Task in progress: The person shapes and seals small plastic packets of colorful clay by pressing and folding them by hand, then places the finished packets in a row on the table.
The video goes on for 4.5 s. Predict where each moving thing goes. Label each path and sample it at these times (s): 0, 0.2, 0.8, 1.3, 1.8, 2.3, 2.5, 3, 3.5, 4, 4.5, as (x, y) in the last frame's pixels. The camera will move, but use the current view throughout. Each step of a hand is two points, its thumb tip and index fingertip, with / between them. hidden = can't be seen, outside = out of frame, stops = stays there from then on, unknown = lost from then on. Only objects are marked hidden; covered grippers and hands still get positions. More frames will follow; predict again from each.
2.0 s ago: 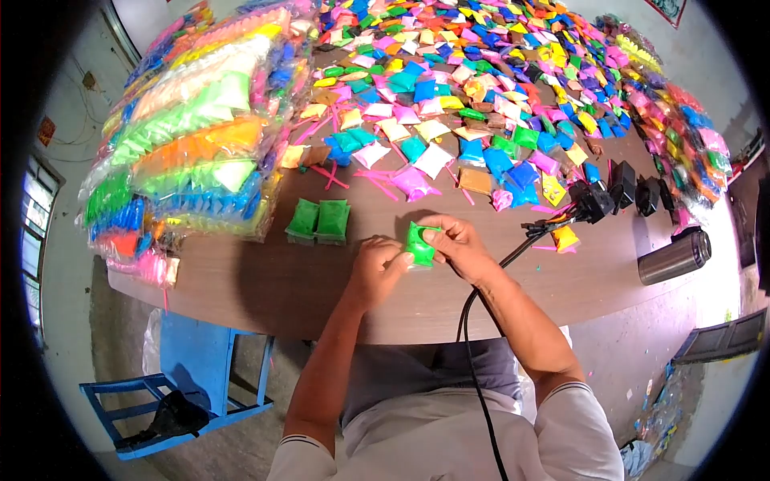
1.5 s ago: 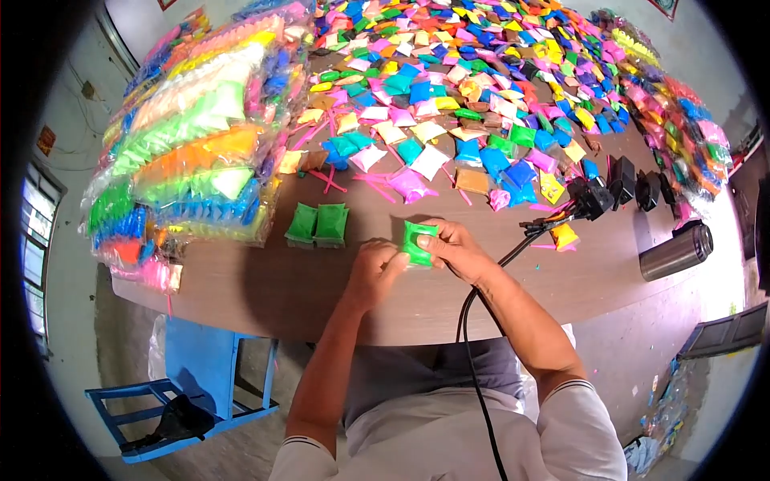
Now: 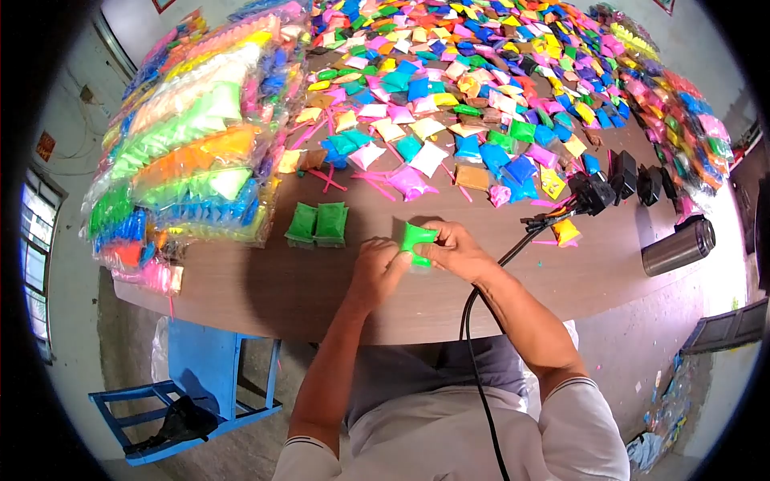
green clay packet: (419, 244) (417, 243) (418, 243) (421, 244) (414, 233) (419, 242) (419, 242) (418, 220) (351, 224) (352, 221) (361, 223)
left hand: (409, 256)/(398, 263) (408, 258)/(395, 266) (405, 254)/(396, 265) (406, 256)/(397, 266) (394, 248)/(393, 266) (404, 254)/(394, 268) (404, 255)/(394, 269) (410, 258)/(397, 267) (408, 264)/(400, 266) (408, 265)/(398, 268) (418, 269)/(407, 274)
right hand: (416, 251)/(412, 247) (415, 242)/(409, 244) (414, 249)/(415, 252) (413, 237)/(413, 246) (406, 251)/(411, 259) (414, 238)/(411, 251) (414, 239)/(414, 254) (419, 219)/(416, 218) (355, 220)/(361, 199) (362, 229)/(355, 202) (374, 212)/(378, 194)

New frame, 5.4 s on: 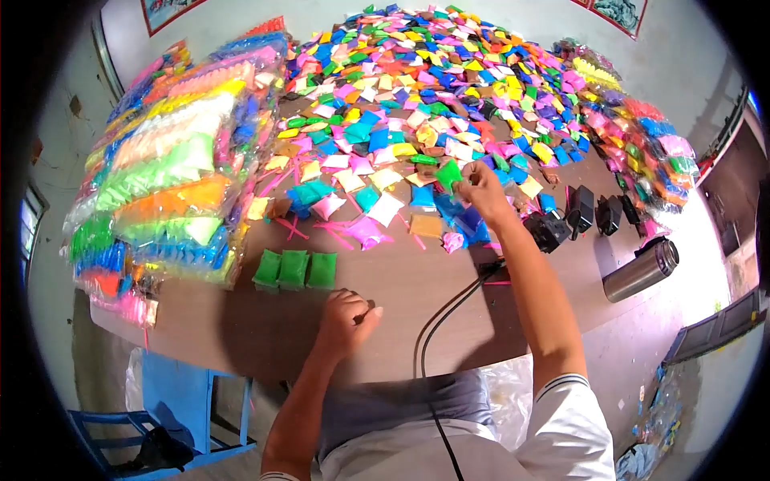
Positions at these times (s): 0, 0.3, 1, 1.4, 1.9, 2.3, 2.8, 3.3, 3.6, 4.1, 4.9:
green clay packet: (450, 176) (390, 260) (378, 289) (379, 291) (379, 289) (377, 289) (385, 287) (381, 291) (380, 287) (380, 288) (384, 293)
left hand: (377, 312)/(361, 319) (380, 308)/(363, 315) (376, 302)/(365, 310) (378, 306)/(370, 310) (374, 305)/(366, 314) (370, 302)/(366, 315) (370, 302)/(371, 312) (370, 302)/(367, 314) (364, 301)/(367, 313) (365, 301)/(364, 314) (370, 303)/(366, 315)
right hand: (457, 187)/(458, 170) (391, 270)/(388, 260) (379, 290)/(372, 286) (375, 291)/(371, 290) (382, 292)/(371, 289) (391, 291)/(374, 282) (381, 291)/(382, 287) (377, 288)/(378, 287) (382, 281)/(381, 284) (378, 301)/(374, 299) (380, 286)/(377, 290)

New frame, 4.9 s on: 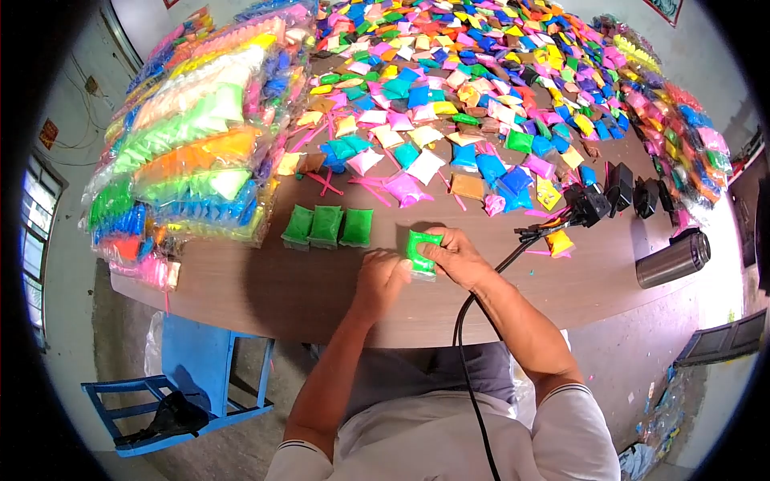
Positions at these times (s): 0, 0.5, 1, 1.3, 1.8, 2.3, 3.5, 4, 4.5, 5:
green clay packet: (422, 254) (422, 250) (409, 221) (352, 222) (346, 224) (354, 223) stops
green clay packet: (519, 141) (519, 141) (519, 141) (519, 141) (519, 141) (519, 141) (452, 206) (419, 256) stops
right hand: (419, 246)/(416, 250) (417, 248)/(413, 248) (414, 215)/(414, 200) (351, 220)/(352, 208) (356, 228)/(353, 202) (355, 226)/(357, 212) (457, 216)/(454, 207) (423, 261)/(417, 259) (416, 251)/(413, 251) (411, 258)/(411, 256)

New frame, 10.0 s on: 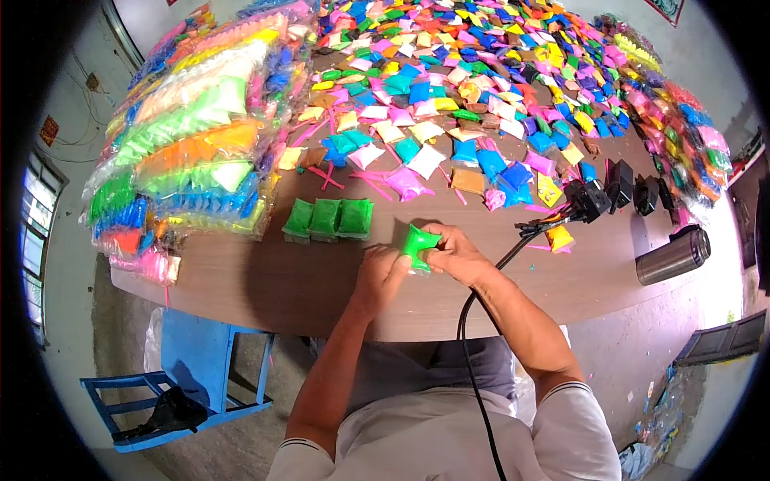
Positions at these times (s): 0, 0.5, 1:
right hand: (422, 257)/(415, 249) (420, 241)/(418, 247) (417, 254)/(415, 252)

